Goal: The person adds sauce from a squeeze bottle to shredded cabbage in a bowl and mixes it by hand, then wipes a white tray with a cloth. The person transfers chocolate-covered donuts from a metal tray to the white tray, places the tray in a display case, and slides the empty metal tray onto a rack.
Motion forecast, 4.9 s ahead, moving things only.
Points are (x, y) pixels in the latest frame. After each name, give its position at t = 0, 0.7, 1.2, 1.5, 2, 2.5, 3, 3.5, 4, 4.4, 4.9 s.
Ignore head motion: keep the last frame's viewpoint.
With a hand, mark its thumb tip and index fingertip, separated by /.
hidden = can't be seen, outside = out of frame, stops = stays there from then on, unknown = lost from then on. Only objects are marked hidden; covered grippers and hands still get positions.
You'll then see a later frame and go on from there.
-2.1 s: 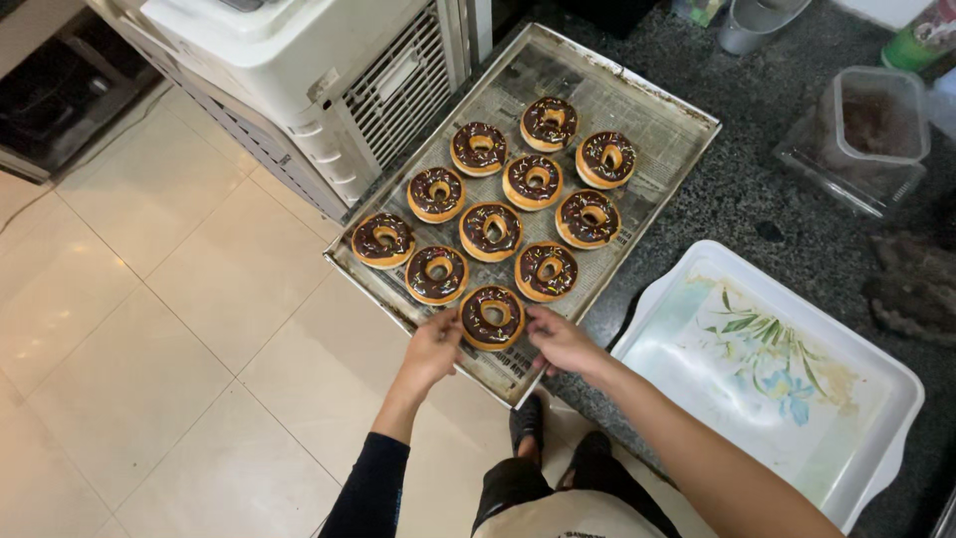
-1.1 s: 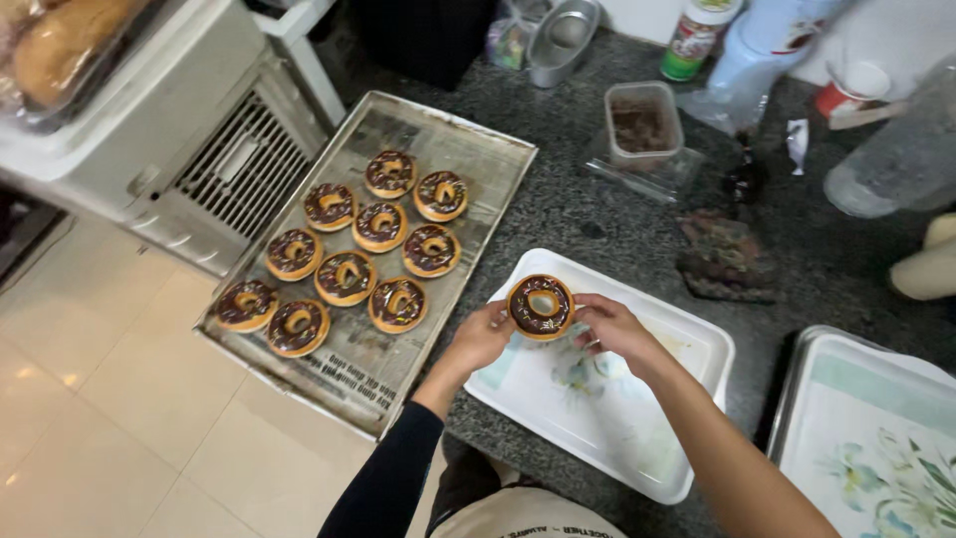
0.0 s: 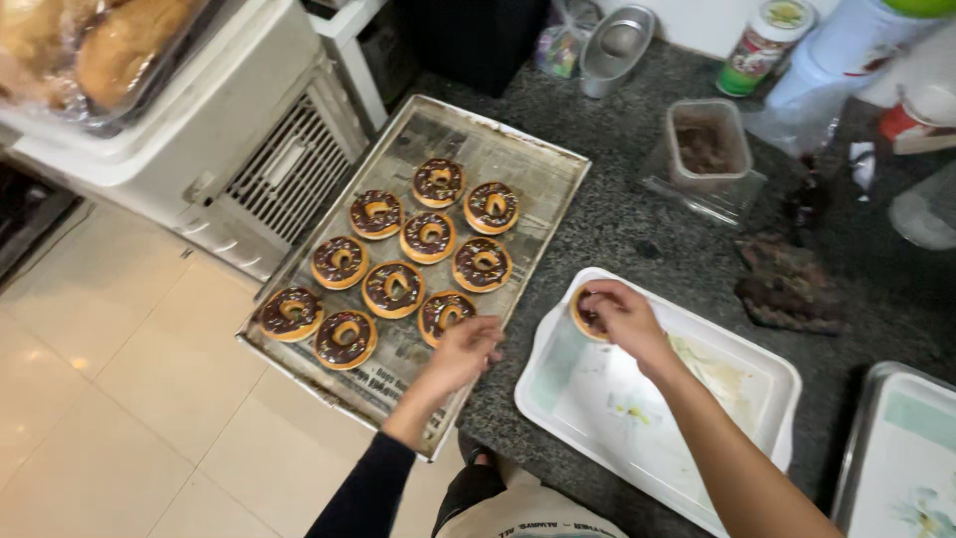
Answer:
chocolate donut with sprinkles: (445, 315) (435, 298) (586, 314) (626, 339) (631, 335) (612, 348) stops
chocolate donut with sprinkles: (481, 265) (481, 265) (481, 265) (481, 265) (481, 265) (481, 265) (481, 265) (439, 250) (605, 347) (662, 382) (689, 394)
left hand: (489, 342)/(497, 323) (422, 326)/(424, 313) (540, 346)/(548, 317) (592, 364)/(593, 340) (588, 369)/(596, 334) (577, 376)/(583, 352) (462, 314)/(450, 291) (432, 297)/(432, 269) (565, 387)/(569, 341) (624, 410)/(627, 380) (569, 378)/(560, 350)
right hand: (596, 303)/(586, 290) (483, 305)/(475, 293) (630, 343)/(616, 316) (655, 360)/(643, 338) (673, 343)/(665, 329) (648, 305)/(637, 291) (526, 276)/(521, 258) (494, 272)/(486, 256) (657, 372)/(644, 346) (690, 388)/(675, 371) (728, 363)/(714, 341)

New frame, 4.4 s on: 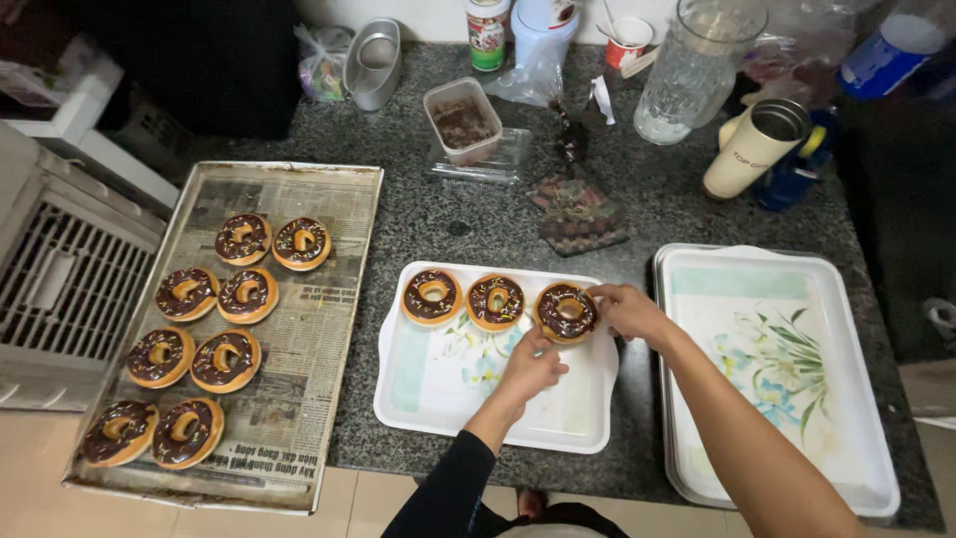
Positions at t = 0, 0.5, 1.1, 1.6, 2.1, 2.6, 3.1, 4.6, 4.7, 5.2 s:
chocolate donut with sprinkles: (566, 312) (464, 259) stops
chocolate donut with sprinkles: (187, 432) (187, 432) (187, 432) (187, 432) (187, 432) (187, 432) (187, 432) (388, 316) (415, 318) (446, 313)
left hand: (556, 354)/(551, 326) (502, 351)/(487, 330) (372, 491)/(336, 459) outside outside outside (186, 500)/(182, 478) (363, 347)/(367, 325) (389, 348)/(395, 324) (418, 335)/(418, 316)
right hand: (603, 305)/(587, 298) (615, 267)/(596, 255) (366, 396)/(356, 384) outside outside outside (321, 369)/(315, 368) (432, 315)/(428, 306) (451, 321)/(449, 311) (480, 322)/(477, 312)

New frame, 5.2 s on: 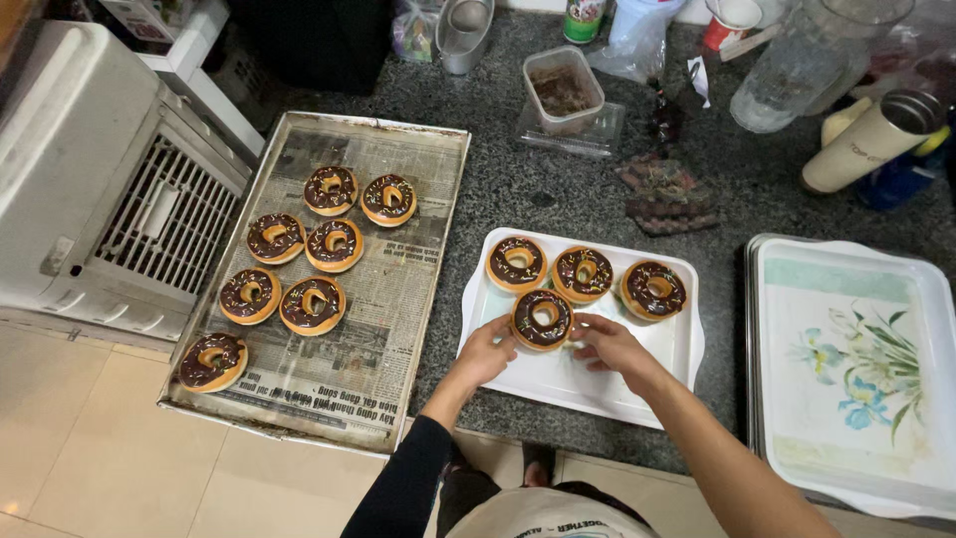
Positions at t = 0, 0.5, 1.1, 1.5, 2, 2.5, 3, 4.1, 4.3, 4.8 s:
chocolate donut with sprinkles: (542, 318) (457, 315) stops
chocolate donut with sprinkles: (312, 305) (312, 305) (308, 281) (312, 281) (542, 344) (567, 325) (517, 332) stops
chocolate donut with sprinkles: (212, 362) (212, 362) (212, 362) (212, 362) (212, 362) (212, 362) (212, 362) (210, 344) (204, 343) (314, 336)
left hand: (515, 339)/(510, 317) (378, 328)/(373, 312) (331, 319)/(321, 299) (331, 323)/(328, 293) (519, 372)/(523, 335) (543, 359)/(533, 327) (427, 363)/(430, 336) (211, 319)/(221, 342) (203, 314)/(220, 337) (327, 302)/(336, 306)
right hand: (582, 333)/(573, 321) (486, 288)/(475, 282) (383, 273)/(377, 270) (408, 280)/(397, 269) (599, 351)/(588, 334) (601, 341)/(596, 319) (529, 294)/(515, 286) (296, 364)/(298, 345) (292, 364)/(293, 344) (399, 363)/(410, 341)

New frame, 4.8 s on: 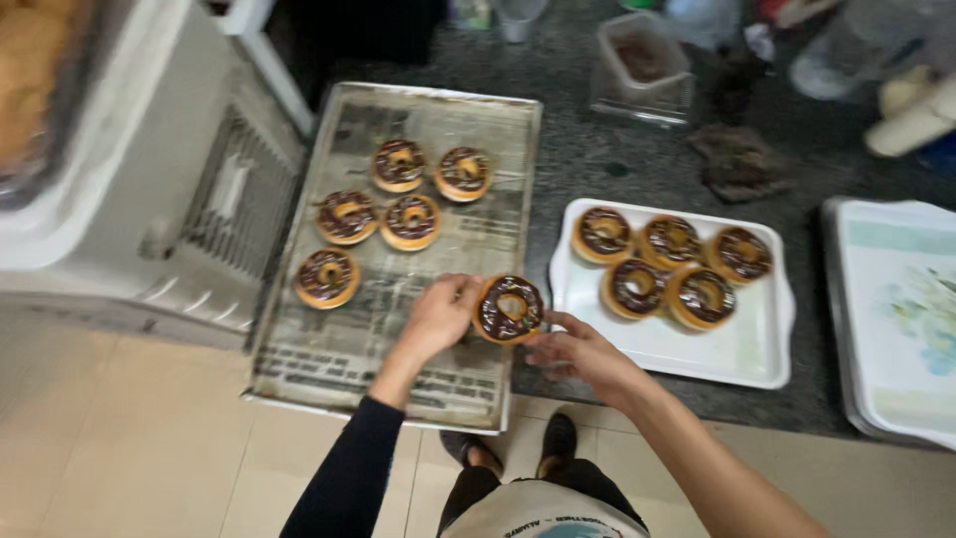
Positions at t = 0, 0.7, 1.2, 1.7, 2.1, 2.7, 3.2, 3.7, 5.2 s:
chocolate donut with sprinkles: (508, 309) (585, 326) stops
chocolate donut with sprinkles: (326, 278) (326, 278) (326, 278) (326, 278) (326, 278) (350, 266) (453, 285) (622, 356) (679, 343)
left hand: (477, 277)/(474, 281) (571, 283)/(558, 296) (570, 285)/(562, 292) (494, 277)/(491, 269) (330, 311)/(326, 298) (343, 296)/(343, 281) (417, 308)/(422, 291) (579, 364)/(580, 351) (901, 493)/(920, 431)
right hand: (547, 337)/(544, 316) (603, 357)/(585, 359) (608, 358)/(595, 354) (604, 348)/(586, 350) (447, 279)/(440, 272) (400, 267)/(391, 256) (513, 295)/(499, 270) (653, 359)/(639, 344) outside/(890, 388)

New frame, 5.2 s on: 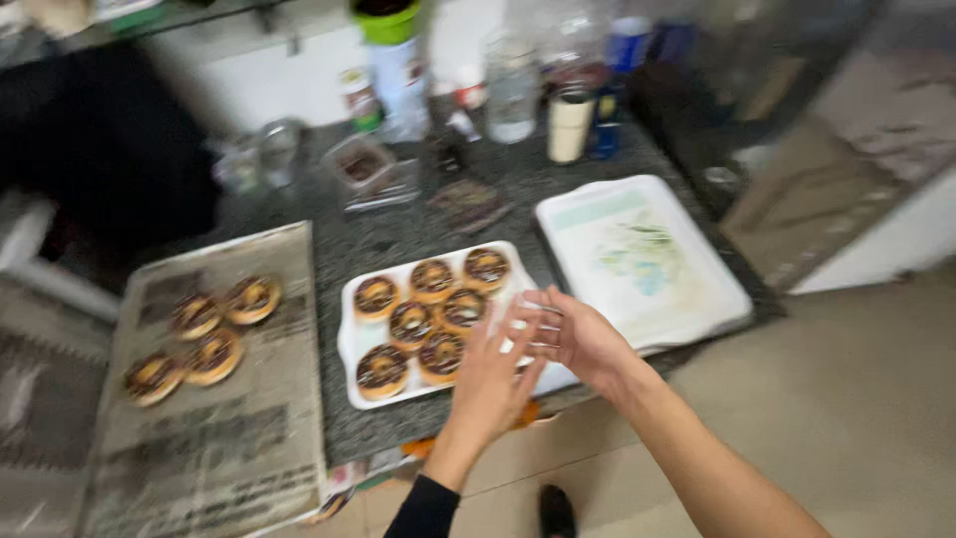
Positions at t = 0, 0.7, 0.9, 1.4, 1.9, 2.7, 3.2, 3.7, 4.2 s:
steel cabinet door: (874, 134) (874, 134) (874, 134) (874, 134) (921, 45) outside outside outside outside
left hand: (541, 356)/(529, 311) (688, 191)/(682, 188) (700, 178)/(690, 179) (671, 168)/(657, 167) (682, 190)/(666, 190) (923, 187)/(902, 189) outside outside outside
right hand: (552, 289)/(522, 298) (930, 194)/(888, 199) (940, 156)/(897, 164) (936, 126)/(895, 136) (953, 119)/(910, 130) outside outside outside outside

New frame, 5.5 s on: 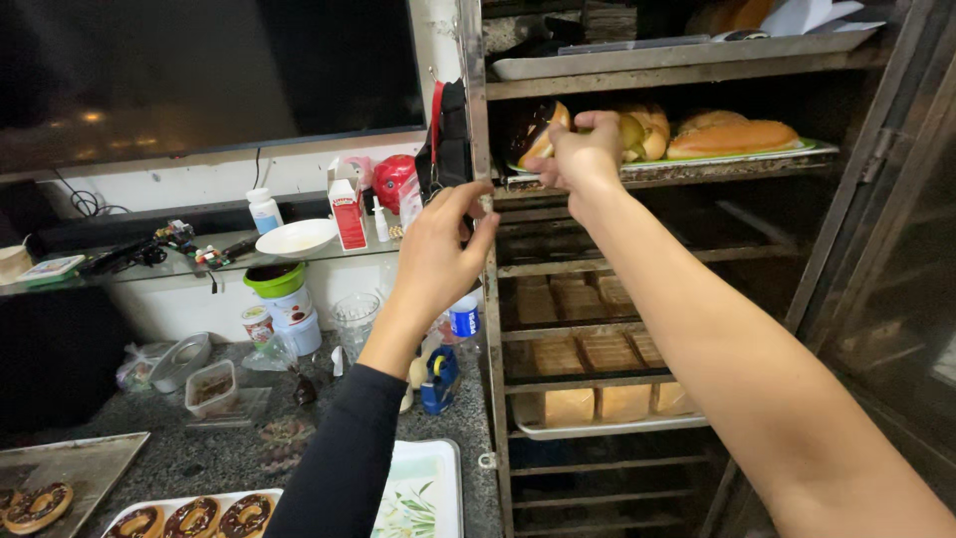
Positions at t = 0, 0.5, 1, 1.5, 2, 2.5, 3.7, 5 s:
dark chocolate glazed donut: (539, 134) (538, 168) (358, 468) outside outside outside stops
white floral plastic tray: (194, 517) (194, 517) (194, 517) (194, 517) (194, 517) (194, 517) outside hidden
left hand: (495, 216)/(491, 187) (467, 268)/(457, 230) (392, 527)/(261, 425) outside outside outside outside unknown
right hand: (557, 126)/(576, 121) (582, 170)/(572, 173) (410, 448)/(382, 442) outside outside (320, 519)/(330, 519) (306, 514)/outside unknown

